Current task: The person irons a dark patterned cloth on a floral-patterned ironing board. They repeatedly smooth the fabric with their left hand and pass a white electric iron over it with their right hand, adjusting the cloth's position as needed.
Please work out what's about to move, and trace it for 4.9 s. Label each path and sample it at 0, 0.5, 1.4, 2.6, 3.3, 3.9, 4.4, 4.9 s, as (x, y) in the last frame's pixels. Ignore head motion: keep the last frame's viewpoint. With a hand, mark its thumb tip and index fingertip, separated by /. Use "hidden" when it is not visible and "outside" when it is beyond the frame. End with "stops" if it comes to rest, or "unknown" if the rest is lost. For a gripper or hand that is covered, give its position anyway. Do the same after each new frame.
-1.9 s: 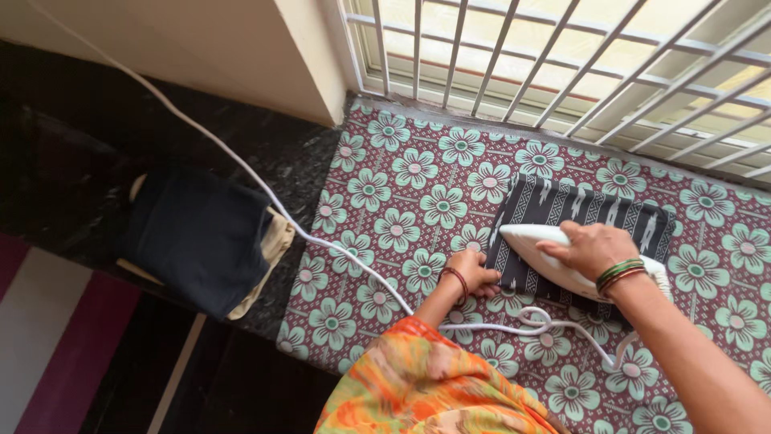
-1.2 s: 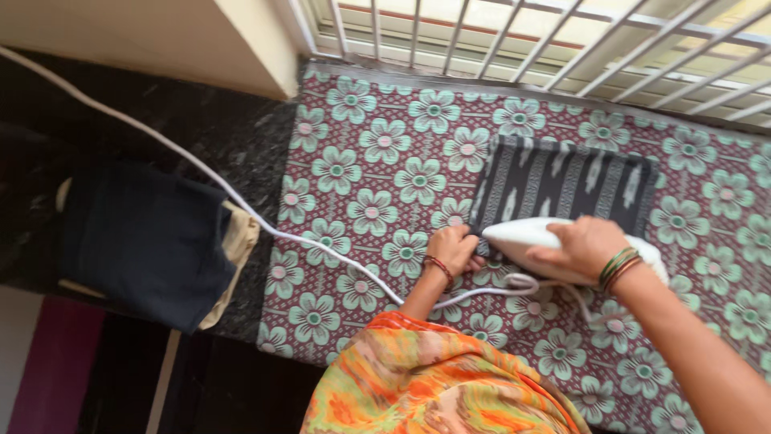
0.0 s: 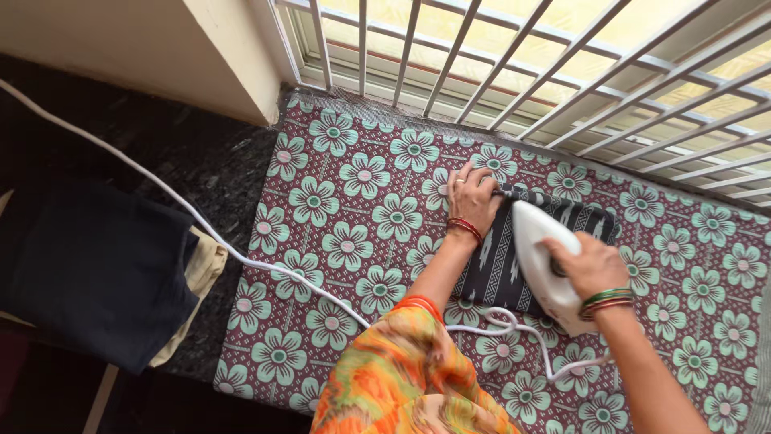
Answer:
white electric iron: (552, 265) (568, 270) (562, 272) (546, 318) (595, 298) (611, 313) (601, 360) (581, 263)
folded black and white patterned cloth: (512, 253) (519, 252) (539, 252) stops
left hand: (502, 198)/(496, 188) (491, 180)/(480, 169) (480, 234)/(487, 218) (462, 239)/(465, 206) (543, 263)/(547, 223) (508, 217)/(505, 181) (479, 257)/(474, 215) (479, 257)/(466, 216)
right hand: (545, 241)/(571, 249) (568, 251)/(574, 259) (538, 249)/(558, 242) (510, 306)/(529, 294) (596, 255)/(621, 265) (607, 276)/(626, 283) (595, 333)/(610, 339) (572, 228)/(598, 235)

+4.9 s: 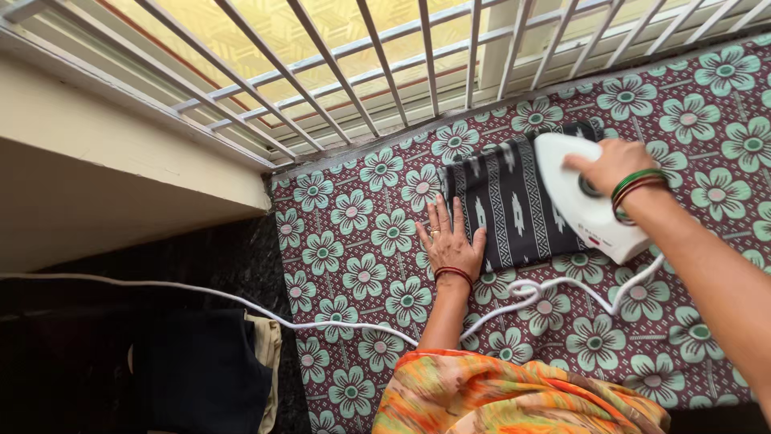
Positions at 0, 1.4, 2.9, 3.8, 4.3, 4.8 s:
white electric iron: (590, 195) (562, 231) (675, 241) (632, 199) (677, 303) (618, 194)
left hand: (482, 230)/(454, 199) (462, 223)/(446, 193) (461, 233)/(452, 203) (462, 239)/(454, 209) (460, 229)/(454, 199) (457, 226)/(452, 198)
right hand: (563, 166)/(598, 161) (527, 252)/(542, 227) (648, 218)/(700, 221) (615, 180)/(660, 176) (655, 272)/(687, 282) (620, 150)/(621, 164)

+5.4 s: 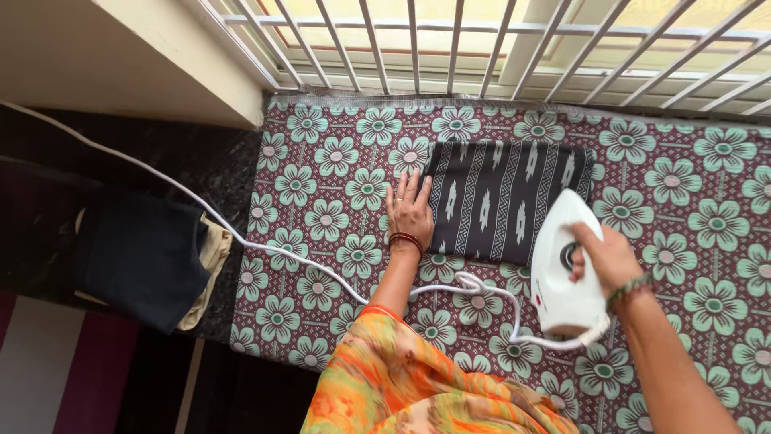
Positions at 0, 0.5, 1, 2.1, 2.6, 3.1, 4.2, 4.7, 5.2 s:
white electric iron: (569, 263) (581, 214) (557, 296) (525, 247) (505, 175) (498, 215) (469, 186) (474, 261) (556, 284)
left hand: (424, 203)/(427, 175) (423, 201)/(426, 175) (450, 224)/(443, 193) (448, 218)/(427, 186) (442, 217)/(418, 186) (433, 214)/(414, 186) (416, 224)/(400, 189) (411, 222)/(398, 189) (435, 230)/(433, 202)
right hand: (575, 224)/(571, 235) (592, 178)/(587, 187) (560, 263)/(552, 273) (506, 217)/(518, 232) (494, 133)/(499, 147) (479, 187)/(489, 194) (447, 152)/(458, 166) (450, 244)/(462, 248) (553, 252)/(551, 259)

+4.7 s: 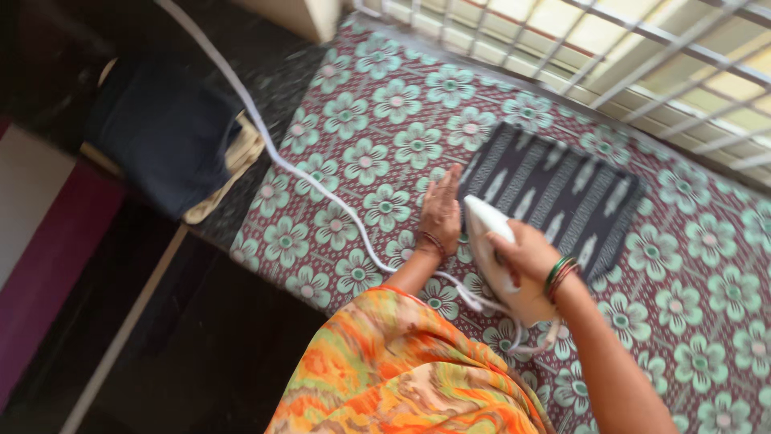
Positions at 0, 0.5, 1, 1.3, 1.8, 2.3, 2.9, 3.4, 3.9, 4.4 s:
white electric iron: (508, 259) (581, 302) (652, 378) (653, 403) (645, 388) (666, 406) (640, 383) (646, 323) (582, 242) (592, 218)
folded black and white patterned cloth: (554, 203) (554, 203) (554, 203) (561, 205) (586, 202) (580, 153) (626, 240) (603, 235) (574, 208) (574, 208)
left hand: (453, 203)/(454, 166) (473, 218)/(481, 190) (472, 206)/(463, 173) (492, 177)/(454, 145) (493, 169)/(496, 170) (541, 143)/(516, 132) (528, 197)/(518, 183) (484, 222)/(465, 222) (487, 231)/(473, 223) (481, 241)/(470, 238)
right hand: (490, 236)/(498, 243) (589, 271)/(581, 278) (695, 404)/(670, 398) (699, 423)/(685, 421) (697, 405)/(691, 425) outside/(689, 430) (691, 404)/(681, 412) (637, 335)/(641, 331) (538, 240)/(563, 227) (555, 203)/(588, 196)

